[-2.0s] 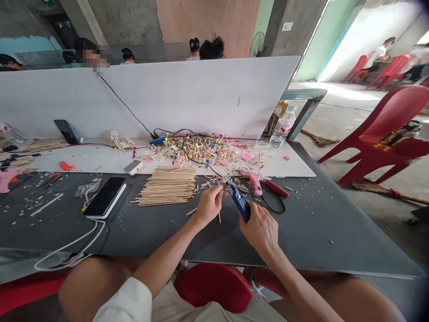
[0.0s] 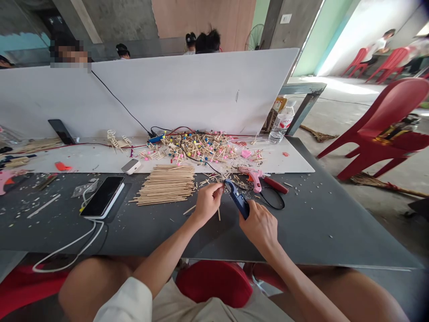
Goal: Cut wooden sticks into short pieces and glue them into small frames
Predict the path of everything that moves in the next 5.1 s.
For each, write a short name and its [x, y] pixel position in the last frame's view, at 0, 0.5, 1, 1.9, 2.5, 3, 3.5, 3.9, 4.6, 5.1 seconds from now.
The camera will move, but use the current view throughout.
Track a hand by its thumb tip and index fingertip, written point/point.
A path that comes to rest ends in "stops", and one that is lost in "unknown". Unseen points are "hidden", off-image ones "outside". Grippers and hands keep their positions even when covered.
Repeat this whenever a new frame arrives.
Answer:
blue cutting pliers: [239, 200] [239, 200] [248, 201] [232, 232] [257, 200] [260, 202] [264, 199] [261, 204] [249, 205] [249, 205]
long wooden stick: [194, 207] [194, 207] [194, 207] [225, 303] [248, 243] [250, 250] [246, 234] [239, 233] [230, 225] [234, 220]
short wooden stick piece: [219, 214] [219, 214] [219, 214] [219, 216] [220, 217] [218, 219] [216, 221] [225, 245] [223, 244] [224, 238]
left hand: [222, 188]/[225, 189] [223, 188]/[226, 188] [222, 193]/[232, 190] [249, 310]/[252, 308] [219, 223]/[222, 210] [210, 224]/[219, 223] [217, 221]/[217, 224] [234, 243]/[232, 240] [230, 241]/[230, 241] [230, 240]/[228, 238]
right hand: [243, 210]/[247, 208] [243, 211]/[246, 210] [240, 204]/[245, 213] [225, 255]/[228, 248] [239, 213]/[245, 208] [241, 216]/[245, 212] [241, 210]/[246, 209] [237, 214]/[242, 212] [228, 220]/[232, 211] [231, 215]/[235, 207]

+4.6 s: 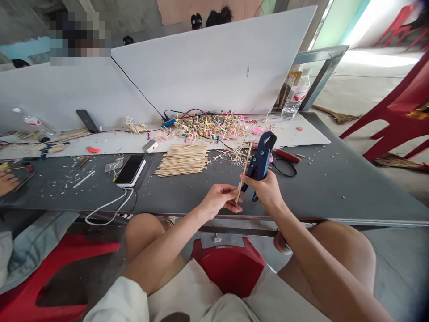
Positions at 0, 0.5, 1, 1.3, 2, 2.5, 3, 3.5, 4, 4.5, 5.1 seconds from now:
blue cutting pliers: [261, 162] [261, 164] [252, 172] [236, 181] [230, 182] stops
long wooden stick: [243, 174] [247, 174] [224, 197] stops
short wooden stick piece: [237, 196] [238, 192] [219, 175] [215, 169] [213, 172] [216, 173] [216, 172] stops
left hand: [243, 191]/[243, 195] [243, 193]/[241, 194] [223, 176]/[223, 177] [218, 171]/[218, 170] [219, 172]/[220, 172] [219, 174]/[219, 180] [218, 173]/[218, 182] [218, 171]/[216, 182] stops
right hand: [241, 175]/[245, 171] [244, 174]/[247, 170] [246, 179]/[250, 185] [233, 191]/[238, 196] [229, 194]/[235, 200] [228, 195]/[231, 197] [227, 195]/[230, 197] stops

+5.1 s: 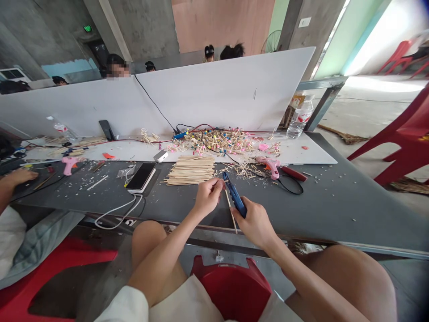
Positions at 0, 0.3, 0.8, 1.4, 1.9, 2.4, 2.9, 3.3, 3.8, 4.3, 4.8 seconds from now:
right hand: [234, 207]/[235, 207] [233, 208]/[235, 209] [233, 208]/[235, 210] [234, 209]/[236, 212] [235, 208]/[238, 212] [235, 209]/[238, 212] [235, 207]/[238, 211] [234, 209]/[236, 209] [235, 209]/[237, 211] [235, 209]/[239, 212] [235, 209]/[240, 214]

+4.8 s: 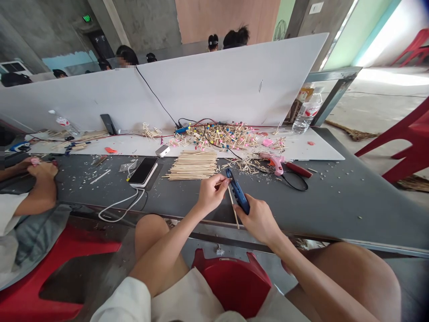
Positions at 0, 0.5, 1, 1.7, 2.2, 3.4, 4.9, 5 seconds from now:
blue cutting pliers: [239, 192] [238, 192] [238, 191] [241, 189] [242, 188] [257, 189] stops
long wooden stick: [233, 204] [233, 204] [233, 204] [233, 204] [233, 204] [233, 203] [238, 208] [241, 212]
left hand: [230, 181]/[229, 187] [230, 180]/[229, 187] [229, 179]/[226, 189] [231, 180]/[230, 181] [226, 178]/[228, 177] [225, 199]/[236, 201] [240, 201]/[237, 205] [243, 205]/[238, 208]
right hand: [237, 204]/[243, 209] [238, 204]/[242, 208] [237, 203]/[241, 208] [239, 199]/[242, 205] [240, 199]/[244, 205] [253, 198]/[256, 204] [244, 194]/[247, 197] [244, 193]/[247, 195]

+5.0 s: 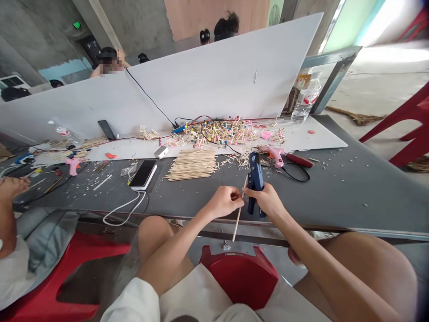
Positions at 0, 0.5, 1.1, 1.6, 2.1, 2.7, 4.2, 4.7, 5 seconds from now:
blue cutting pliers: [255, 181] [282, 169] [293, 165] [287, 166] [289, 166] [288, 167] [287, 165] [273, 166] [264, 170]
long wooden stick: [240, 208] [255, 192] [263, 187] [261, 182] [264, 181] [263, 181] [249, 174] [246, 169] [246, 169]
short wooden stick piece: hidden hidden [243, 206] [244, 198] [246, 196] [246, 198] [237, 188] [233, 184] [232, 184]
left hand: [242, 201]/[238, 205] [242, 188]/[244, 186] [253, 201]/[255, 209] [251, 197]/[251, 206] [250, 198]/[251, 206] [251, 201]/[250, 208] [243, 192]/[239, 200] [238, 188]/[234, 195] [236, 188]/[233, 195]
right hand: [243, 189]/[247, 191] [259, 176]/[266, 176] [269, 171]/[275, 172] [263, 174]/[269, 173] [265, 173]/[271, 173] [263, 174]/[270, 174] [267, 173]/[271, 170] [265, 179]/[271, 183] [260, 183]/[265, 185]

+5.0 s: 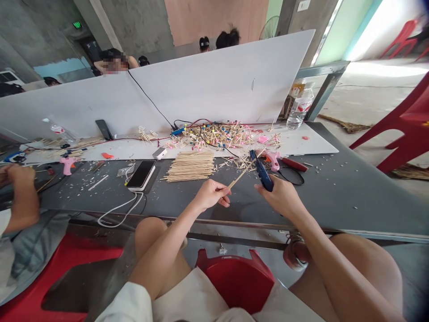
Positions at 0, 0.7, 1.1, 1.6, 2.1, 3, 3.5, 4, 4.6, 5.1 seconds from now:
blue cutting pliers: [262, 173] [242, 197] [240, 199] [239, 198] [239, 198] [239, 198] [246, 189] [240, 190] stops
long wooden stick: [245, 171] [243, 177] [242, 180] [241, 181] [241, 181] [243, 181] [248, 173] [246, 172] [245, 173] [250, 169]
short wooden stick piece: [231, 186] [226, 190] [224, 192] hidden hidden [225, 190] [223, 189] hidden hidden hidden
left hand: [235, 189]/[231, 197] [229, 193]/[227, 199] [224, 195]/[224, 202] [228, 187]/[223, 200] [225, 181]/[224, 195] [228, 191]/[226, 198] [219, 187]/[220, 186] [227, 183]/[229, 187] [226, 183]/[228, 189] [228, 178]/[228, 188]
right hand: [258, 185]/[263, 187] [243, 205]/[249, 210] [240, 210]/[246, 212] [239, 209]/[246, 213] [239, 208]/[246, 212] [240, 208]/[245, 211] [245, 198]/[250, 205] [241, 200]/[245, 205] [239, 204]/[243, 207] [239, 204]/[242, 206]

